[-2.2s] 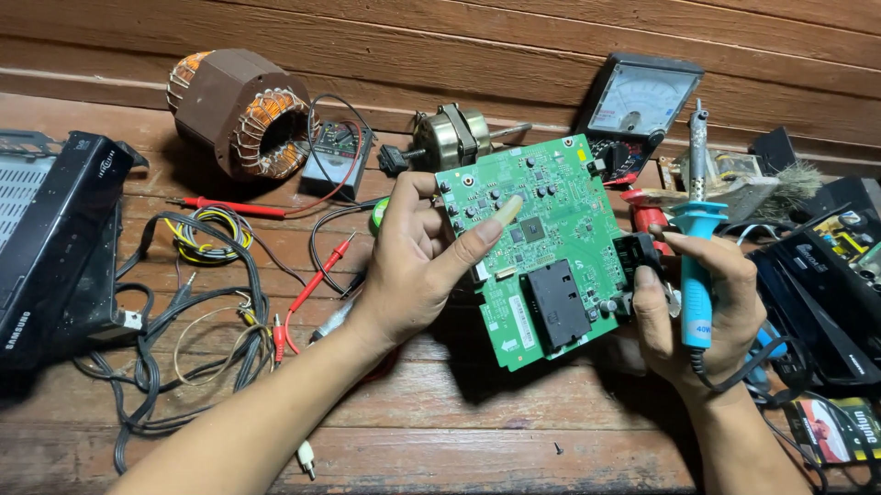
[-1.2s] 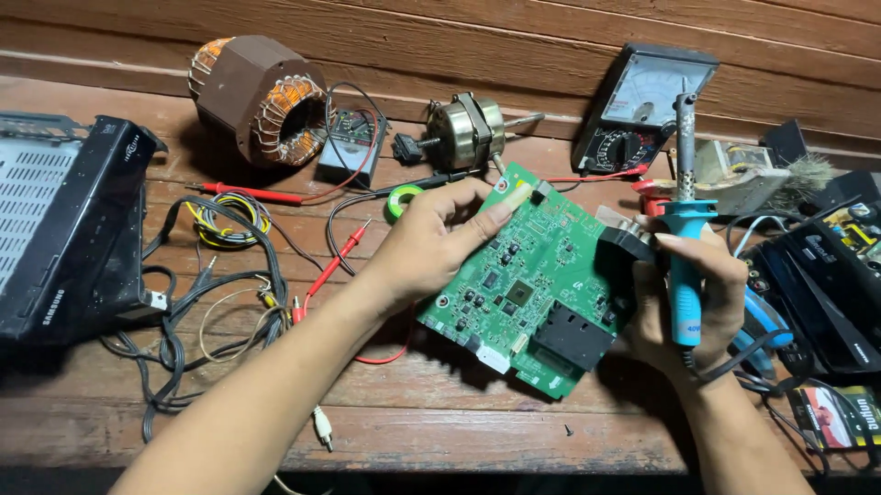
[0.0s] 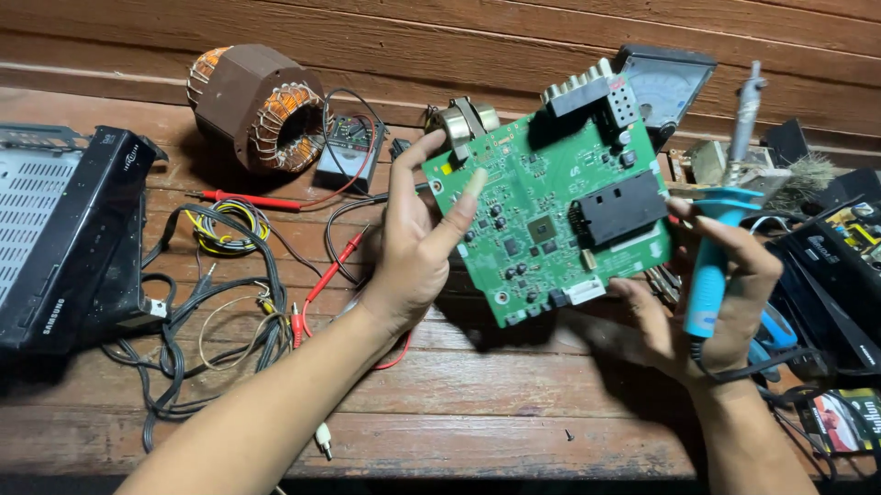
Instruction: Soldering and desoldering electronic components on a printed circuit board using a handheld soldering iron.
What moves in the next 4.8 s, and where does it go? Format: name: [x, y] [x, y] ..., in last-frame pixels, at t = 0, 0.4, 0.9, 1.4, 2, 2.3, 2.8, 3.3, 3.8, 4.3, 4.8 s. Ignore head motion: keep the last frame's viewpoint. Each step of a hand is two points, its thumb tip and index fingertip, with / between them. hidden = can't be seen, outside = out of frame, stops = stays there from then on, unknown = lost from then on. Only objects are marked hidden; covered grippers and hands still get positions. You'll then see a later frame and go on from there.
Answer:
green circuit board: [548, 213] [575, 221] [552, 253] [554, 260] [572, 264] [574, 277] [557, 295] [550, 294] [549, 281] [543, 257] [539, 226]
blue soldering iron: [721, 224] [747, 211] [708, 217] [734, 208] [737, 218] [743, 221] [741, 222] [743, 221] [748, 216] [748, 217] [707, 267]
left hand: [476, 191]/[443, 135] [482, 194]/[494, 206] [504, 217]/[514, 218] [490, 206]/[502, 192] [482, 196]/[498, 178] [472, 193]/[491, 185] [463, 187]/[480, 182] [469, 198]/[477, 185] [495, 210]/[511, 204] [503, 220]/[492, 202] [488, 211]/[477, 191]
right hand: [613, 290]/[707, 227] [664, 270]/[734, 214] [643, 278]/[694, 226] [663, 261]/[722, 208] [660, 290]/[726, 223] [668, 275]/[732, 226] [662, 288]/[732, 225] [660, 276]/[729, 226] [665, 267]/[733, 219] [668, 268]/[736, 222] [711, 314]/[708, 264]

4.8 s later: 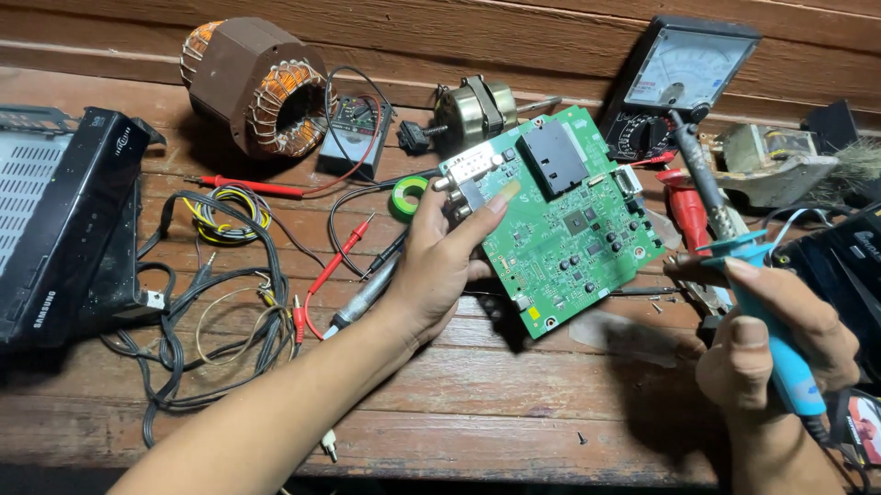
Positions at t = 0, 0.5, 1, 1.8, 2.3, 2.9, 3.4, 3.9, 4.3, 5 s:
green circuit board: [557, 220] [565, 185] [567, 189] [560, 190] stops
blue soldering iron: [745, 268] [663, 305] [655, 303] [644, 303] [666, 301] [641, 304] [640, 308] [655, 307] [645, 306] [635, 310]
left hand: [502, 203]/[490, 181] [489, 197]/[475, 197] [492, 199]/[482, 194] [488, 197]/[478, 193] [483, 196]/[474, 192] [484, 197]/[476, 191] [483, 197]/[471, 194] [482, 196]/[464, 203] [483, 197]/[470, 198] [482, 198]/[471, 197]
right hand: [748, 321]/[745, 265] [706, 341]/[663, 299] [688, 334]/[648, 294] [684, 341]/[634, 302] [701, 343]/[664, 301] [680, 341]/[633, 305] [676, 338]/[634, 303] [693, 338]/[648, 303] [683, 339]/[635, 302] [660, 345]/[613, 318]

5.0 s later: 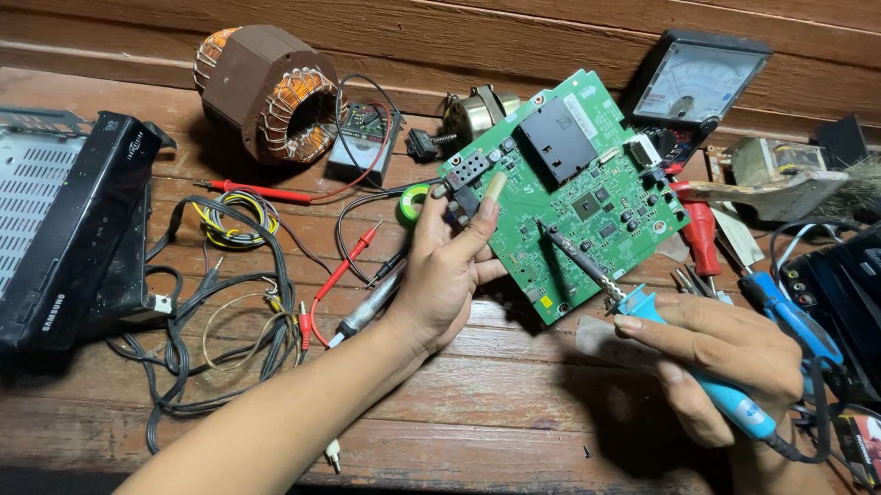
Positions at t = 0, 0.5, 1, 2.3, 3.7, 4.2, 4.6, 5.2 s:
green circuit board: [567, 197] [560, 184] [578, 222] [584, 230] stops
blue soldering iron: [644, 318] [689, 320] [691, 379] [638, 383] [634, 373] stops
left hand: [493, 203]/[481, 202] [487, 198]/[482, 180] [502, 205]/[504, 175] [512, 216]/[513, 189] [518, 228]/[520, 211] stops
right hand: [670, 353]/[623, 325] [716, 363]/[681, 325] [668, 430]/[705, 388] [638, 418]/[655, 376] [631, 402]/[647, 361] stops

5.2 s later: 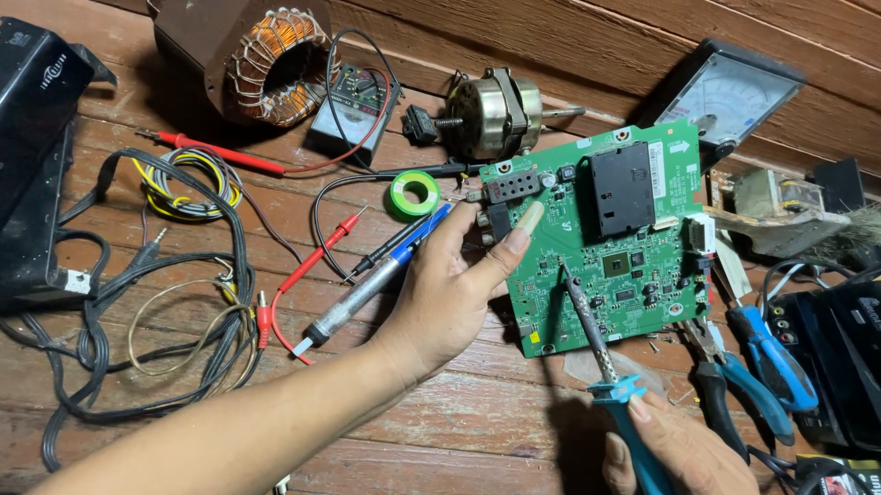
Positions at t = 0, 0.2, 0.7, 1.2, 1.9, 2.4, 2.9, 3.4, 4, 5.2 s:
green circuit board: [597, 239] [598, 238] [602, 237] [603, 237] [604, 237] [605, 239] [606, 240] [605, 239] [594, 240] [566, 193]
blue soldering iron: [619, 400] [620, 399] [630, 399] [626, 398] [631, 412] [631, 401] [628, 400] [628, 398] [640, 399] [724, 286]
left hand: [525, 234]/[525, 215] [523, 235]/[522, 218] [523, 230]/[526, 211] [524, 231]/[529, 211] [525, 232]/[530, 211] [530, 229]/[535, 204] [531, 230]/[535, 205] [527, 231]/[533, 208] [521, 230]/[521, 209] [498, 198]/[482, 190]
right hand: [616, 434]/[637, 389] [616, 430]/[637, 390] [626, 434]/[645, 389] [621, 435]/[643, 387] [626, 444]/[616, 390] [625, 445]/[637, 382] [623, 435]/[642, 388] [620, 444]/[636, 378] [639, 475]/[659, 394] [759, 299]/[743, 266]

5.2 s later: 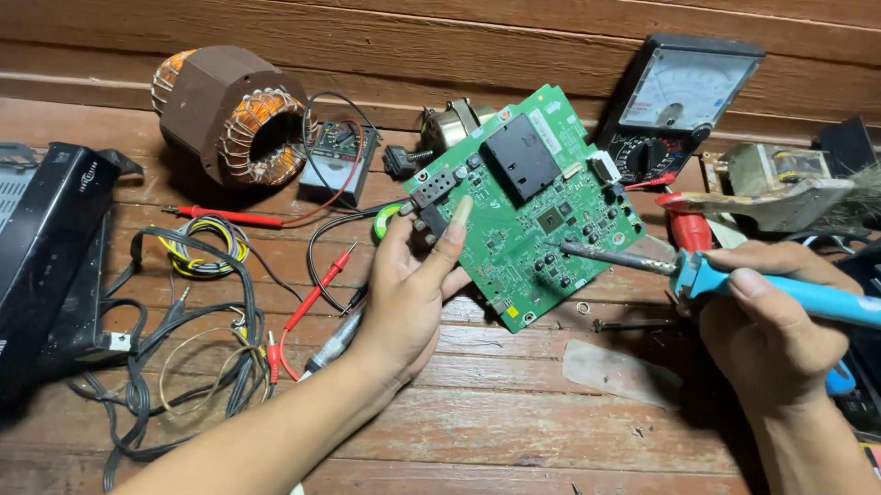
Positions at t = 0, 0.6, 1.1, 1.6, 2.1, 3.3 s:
green circuit board: [527, 208] [537, 220] [579, 270] [613, 266] [709, 213] [563, 309]
blue soldering iron: [709, 275] [754, 262] [824, 214] [857, 235] outside [708, 239]
left hand: [461, 222]/[451, 216] [456, 221]/[457, 203] [500, 255]/[499, 240] [505, 278]/[507, 231] [484, 333]/[471, 289] [528, 332]/[539, 327]
right hand: [744, 285]/[727, 253] [802, 271]/[773, 249] [871, 262]/[854, 211] [714, 291]/[825, 256] [812, 259]/[854, 215] [648, 283]/[688, 249]

